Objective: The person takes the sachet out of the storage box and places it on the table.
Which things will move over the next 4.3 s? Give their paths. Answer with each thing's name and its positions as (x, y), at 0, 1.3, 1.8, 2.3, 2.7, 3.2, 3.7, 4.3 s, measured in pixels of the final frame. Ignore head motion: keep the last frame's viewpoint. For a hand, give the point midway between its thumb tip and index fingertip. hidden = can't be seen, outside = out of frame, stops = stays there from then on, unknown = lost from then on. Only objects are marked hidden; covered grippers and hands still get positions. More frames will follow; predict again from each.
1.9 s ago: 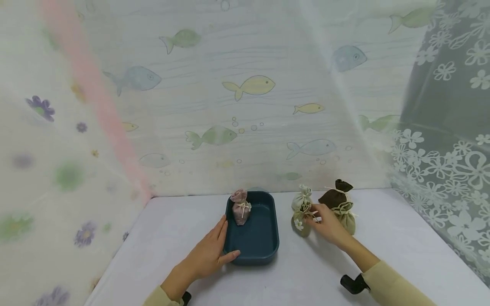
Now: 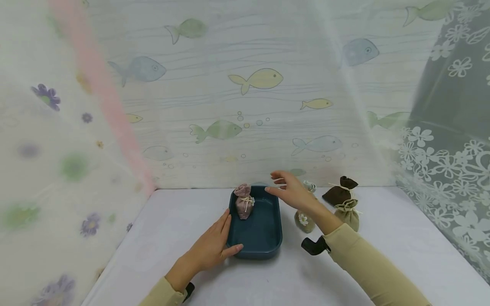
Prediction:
pink drawstring sachet: (244, 203) (243, 203) (243, 203) (243, 202) (246, 204) (261, 213) (305, 232) (334, 236)
right hand: (265, 181) (244, 197) (243, 199) (243, 197) (247, 200) (262, 208) (304, 226) (333, 229)

